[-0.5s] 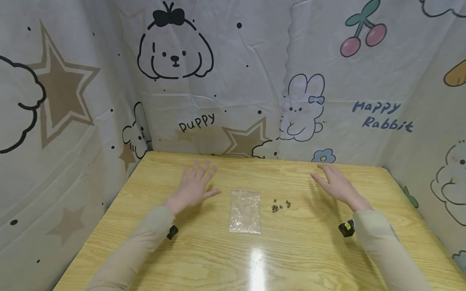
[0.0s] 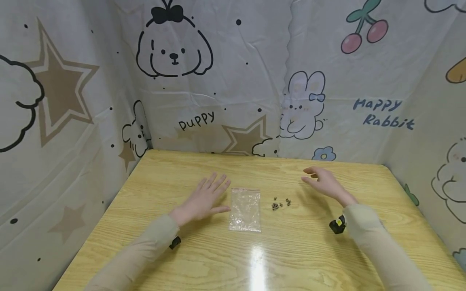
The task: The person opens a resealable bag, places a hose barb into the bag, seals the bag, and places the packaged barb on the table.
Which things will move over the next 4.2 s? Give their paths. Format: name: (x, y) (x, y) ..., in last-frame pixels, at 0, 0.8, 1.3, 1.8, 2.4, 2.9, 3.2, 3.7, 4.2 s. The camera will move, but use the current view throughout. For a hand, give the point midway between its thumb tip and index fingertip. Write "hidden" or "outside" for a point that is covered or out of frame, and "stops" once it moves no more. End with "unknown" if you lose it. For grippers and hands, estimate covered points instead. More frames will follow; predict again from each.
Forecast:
left hand: (230, 193) (238, 216) (239, 217) (239, 218) (240, 219) (239, 217) stops
right hand: (300, 173) (281, 179) (268, 183) (258, 185) (255, 188) (257, 189) (257, 191) (253, 190) (256, 194)

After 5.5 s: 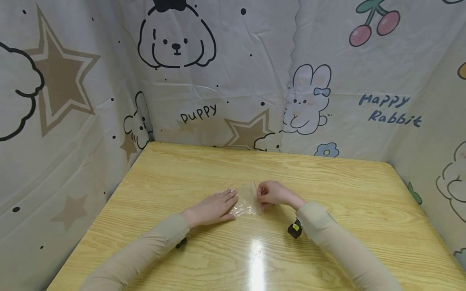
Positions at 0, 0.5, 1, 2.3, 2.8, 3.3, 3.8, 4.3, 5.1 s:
left hand: (237, 205) (236, 205) (238, 204) (244, 200) (245, 199) (245, 194) stops
right hand: (258, 197) (257, 198) (257, 200) (252, 192) (251, 194) (249, 194) stops

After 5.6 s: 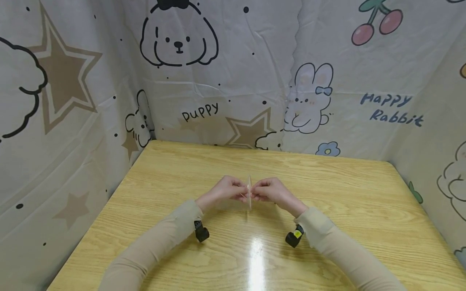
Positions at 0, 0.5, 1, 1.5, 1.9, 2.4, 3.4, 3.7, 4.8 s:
clear resealable plastic bag: (247, 201) (246, 201) (246, 199) (245, 199) (245, 198) (245, 198) (246, 192) stops
left hand: (247, 190) (246, 189) (243, 188) (239, 189) (236, 187) (236, 185) (251, 187) (254, 186) (253, 190)
right hand: (251, 190) (252, 189) (253, 188) (256, 188) stops

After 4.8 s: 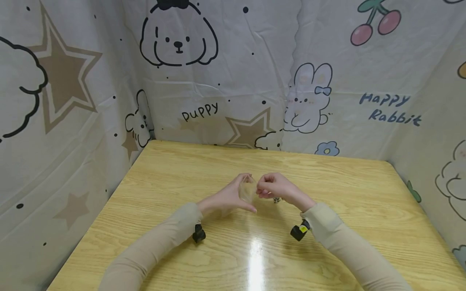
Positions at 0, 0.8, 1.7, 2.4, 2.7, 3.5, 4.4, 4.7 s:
small metal hose barb: hidden hidden (291, 195) (291, 195) (291, 195) (292, 194) (258, 180) (247, 183)
right hand: (257, 187) (260, 185) (288, 185) (288, 193) (288, 193) (291, 193) (258, 179) (249, 181)

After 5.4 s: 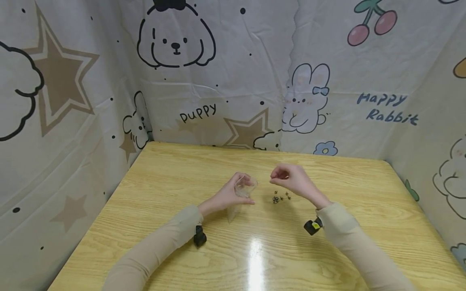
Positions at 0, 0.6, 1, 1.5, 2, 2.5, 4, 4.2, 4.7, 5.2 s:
small metal hose barb: (289, 198) (289, 198) (289, 198) (290, 197) (284, 186) (264, 179) hidden hidden hidden hidden
right hand: (269, 179) (288, 195) (287, 196) (287, 195) (282, 186) (263, 178) (276, 181) (283, 185) (283, 191) (284, 190)

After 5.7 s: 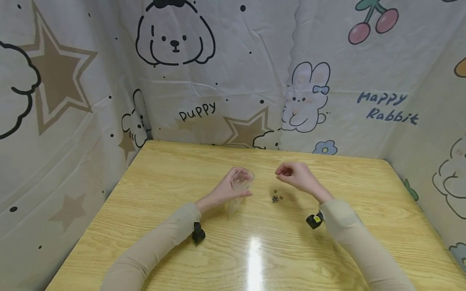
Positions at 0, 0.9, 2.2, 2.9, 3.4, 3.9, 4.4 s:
small metal hose barb: (277, 175) (259, 171) hidden hidden hidden hidden hidden
small metal hose barb: (281, 197) (281, 197) (281, 196) (281, 194) (268, 178) (247, 179) hidden
right hand: (275, 175) (258, 170) (279, 195) (280, 194) (267, 178) (249, 178) (254, 174)

